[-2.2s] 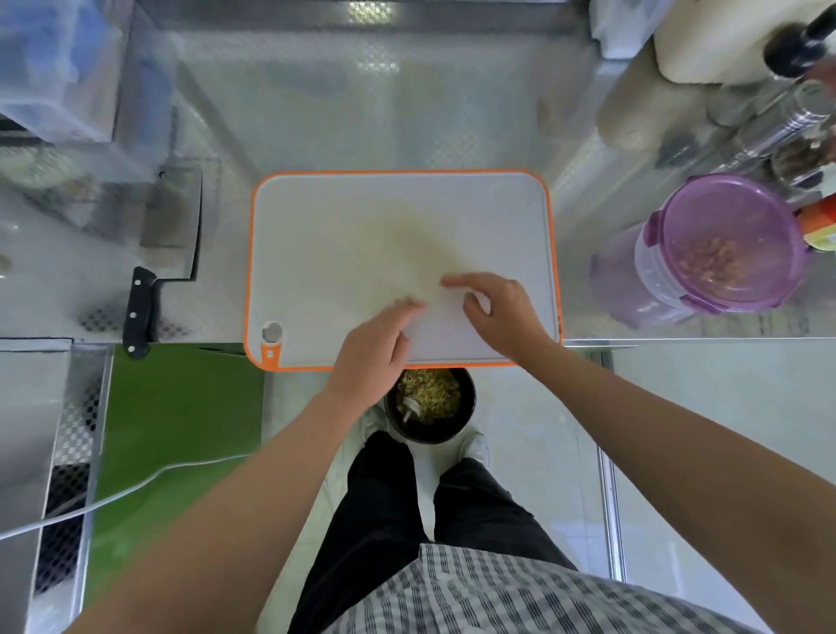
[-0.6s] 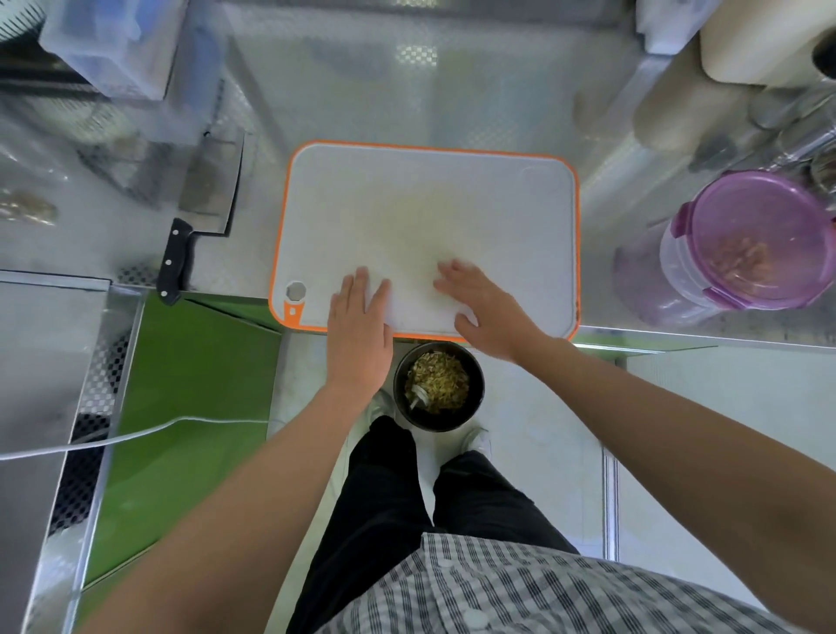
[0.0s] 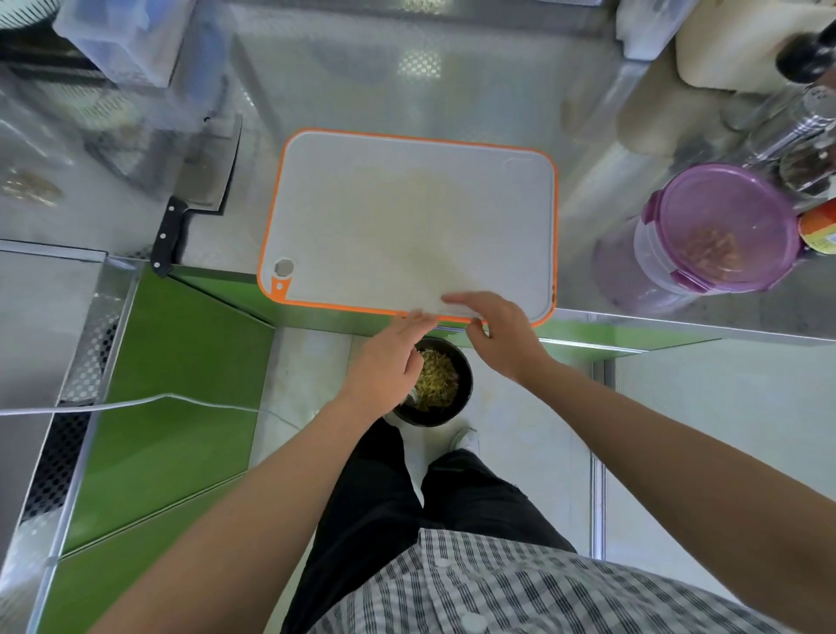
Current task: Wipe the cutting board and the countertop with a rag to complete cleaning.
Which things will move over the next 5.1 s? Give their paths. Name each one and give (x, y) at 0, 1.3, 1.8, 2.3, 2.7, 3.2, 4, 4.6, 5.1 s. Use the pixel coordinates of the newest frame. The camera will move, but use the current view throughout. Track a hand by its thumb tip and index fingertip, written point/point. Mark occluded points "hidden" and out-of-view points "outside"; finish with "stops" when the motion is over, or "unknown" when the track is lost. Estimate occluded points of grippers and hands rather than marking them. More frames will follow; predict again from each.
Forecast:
left hand: (409, 344)/(433, 309) (399, 307)/(410, 275) (384, 312)/(394, 268) (414, 356)/(443, 335) (416, 351)/(439, 332) (394, 345)/(388, 297) (275, 297)/(273, 305) outside unknown
right hand: (474, 327)/(443, 300) (463, 340)/(432, 325) (463, 333)/(433, 312) (481, 306)/(465, 271) (482, 327)/(454, 313) (464, 333)/(438, 329) (354, 321)/(356, 332) outside unknown

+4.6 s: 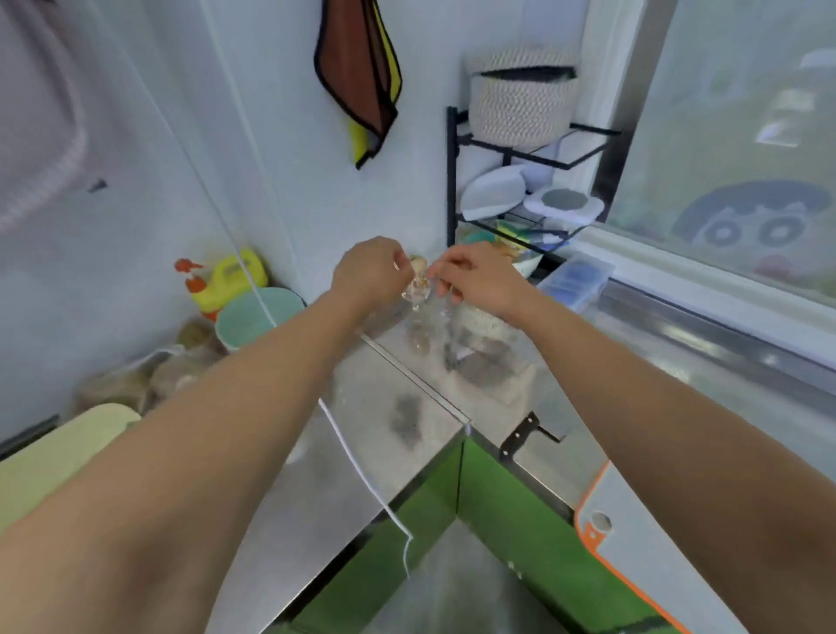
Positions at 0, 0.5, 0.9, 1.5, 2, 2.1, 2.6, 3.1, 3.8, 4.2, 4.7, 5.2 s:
reddish-brown rag with black trim: (355, 59) (355, 59) (355, 68) (351, 40) outside (357, 35) (402, 252) (610, 475) outside outside outside outside
left hand: (406, 263)/(404, 271) (329, 35)/(328, 29) outside outside outside outside (413, 153)/(418, 177) (593, 426)/(591, 487) outside outside outside outside
right hand: (437, 269)/(429, 281) (386, 33)/(381, 22) outside outside outside outside (411, 217)/(402, 223) (653, 451)/(631, 444) outside outside outside outside

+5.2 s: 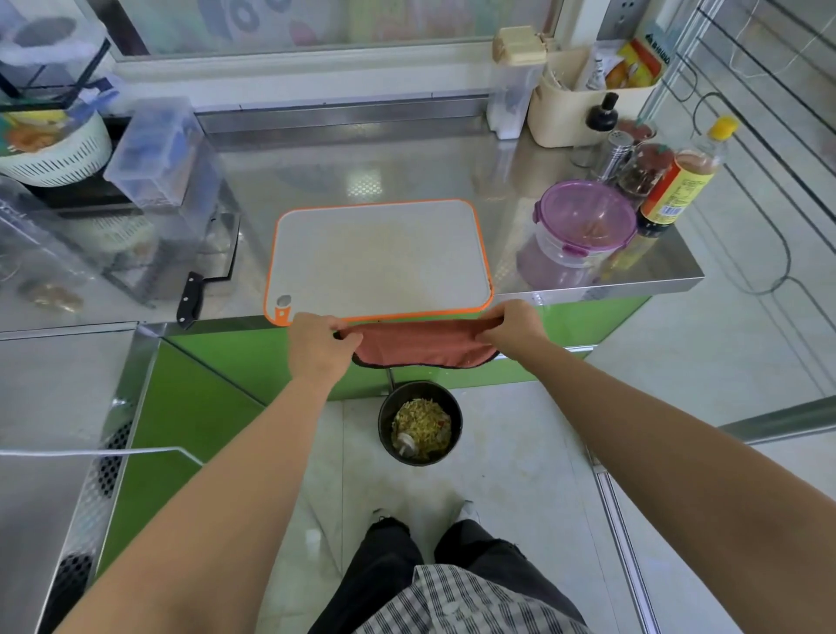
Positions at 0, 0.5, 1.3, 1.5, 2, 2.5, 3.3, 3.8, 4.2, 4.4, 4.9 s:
reddish-brown rag with black trim: (421, 344) (434, 352) (434, 317) (415, 302) (412, 278) (465, 225) (418, 221) (443, 209) (431, 232) (432, 215) (393, 229)
left hand: (357, 330)/(352, 332) (387, 309)/(384, 321) (423, 290)/(424, 286) (402, 283)/(399, 286) (362, 268)/(365, 260) (379, 248)/(350, 242) (384, 257)/(351, 243) (384, 258)/(352, 245) (352, 247)/(351, 239) (339, 255)/(335, 245) (319, 256)/(312, 245)
right hand: (480, 340)/(478, 328) (458, 310)/(459, 323) (445, 303)/(440, 300) (427, 293)/(442, 287) (411, 272)/(425, 256) (461, 234)/(466, 220) (440, 238)/(415, 229) (457, 231)/(437, 213) (445, 258)/(427, 236) (446, 238)/(429, 213) (417, 248)/(392, 237)

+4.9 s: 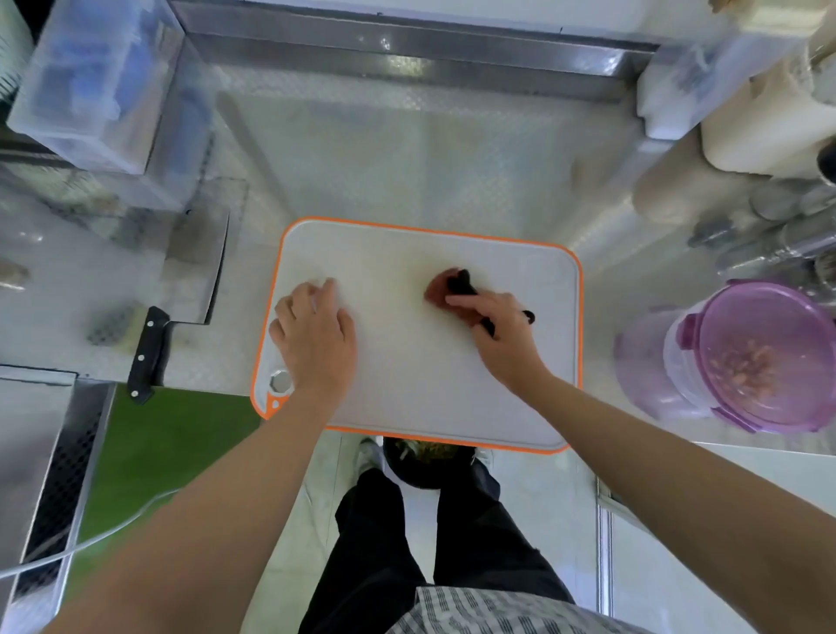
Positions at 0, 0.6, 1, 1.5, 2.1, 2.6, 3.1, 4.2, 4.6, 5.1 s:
reddish-brown rag with black trim: (453, 294) (406, 236) (364, 234) (361, 222) (299, 285) (344, 354) (296, 361) (360, 267) (432, 259) (479, 233)
left hand: (337, 314)/(330, 288) (307, 302)/(309, 285) (289, 298)/(289, 279) (274, 297)/(276, 272) (258, 347)/(261, 336) (247, 365)/(259, 351) (243, 367)/(258, 352) (281, 365)/(285, 330) (321, 371)/(316, 335) (332, 360)/(333, 318)
right hand: (484, 336)/(449, 305) (437, 266)/(401, 250) (399, 263)/(360, 256) (396, 249)/(358, 244) (346, 278)/(308, 293) (356, 312)/(333, 349) (321, 329)/(295, 362) (409, 261)/(363, 266) (467, 278)/(430, 264) (500, 257)/(484, 215)

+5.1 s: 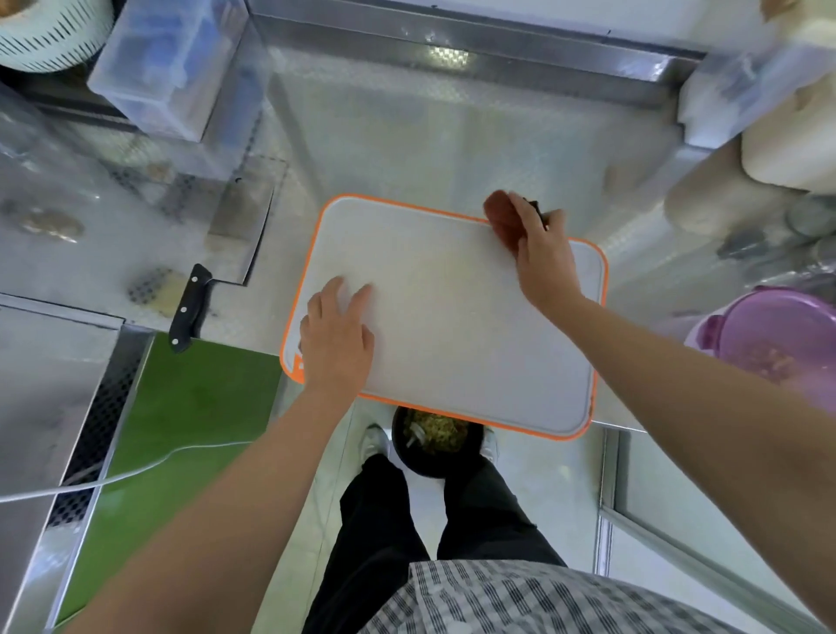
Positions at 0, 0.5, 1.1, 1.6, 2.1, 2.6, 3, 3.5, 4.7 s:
reddish-brown rag with black trim: (511, 222) (508, 283) (561, 320) (549, 380) (473, 362) (462, 331) (431, 348) (443, 378) (498, 350)
left hand: (358, 330)/(363, 291) (367, 329)/(375, 294) (374, 342)/(373, 303) (378, 356)/(373, 312) (380, 353)/(375, 311) (363, 342)/(367, 317) (357, 349)/(367, 318) (363, 360)/(367, 328) (378, 388)/(390, 351)
right hand: (529, 247)/(517, 205) (528, 315)/(515, 277) (568, 357)/(572, 314) (542, 420)/(569, 377) (477, 397)/(489, 349) (489, 345)/(469, 317) (459, 353)/(434, 344) (471, 375)/(442, 367) (515, 382)/(500, 348)

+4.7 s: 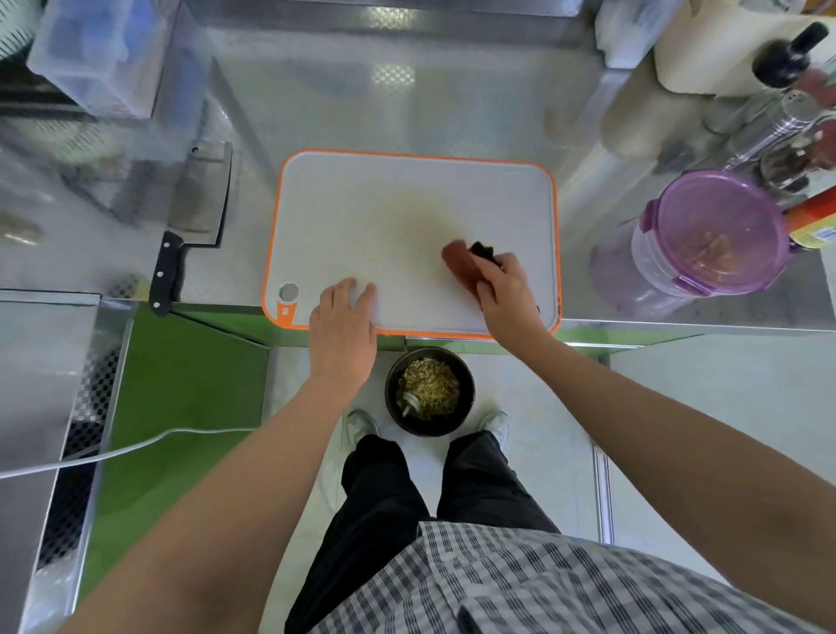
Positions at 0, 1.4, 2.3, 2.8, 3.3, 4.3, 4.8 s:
white cutting board with orange rim: (414, 243) (414, 243) (442, 174) (445, 122) (445, 115) stops
reddish-brown rag with black trim: (468, 267) (410, 370) (524, 249) (553, 243) (674, 295) (564, 189) (697, 258)
round plastic container with purple lid: (711, 237) (711, 237) (711, 237) (711, 237) (711, 237) (563, 102) (566, 97)
left hand: (362, 319)/(368, 285) (336, 317)/(341, 290) (412, 236)/(417, 234) (438, 157)/(432, 159) (575, 221)/(582, 225) (530, 139)/(519, 135) (560, 234)/(552, 214)
right hand: (487, 292)/(469, 265) (431, 359)/(413, 370) (535, 238)/(523, 243) (565, 235)/(561, 242) (729, 264)/(677, 287) (586, 156)/(567, 175) (694, 284)/(705, 258)

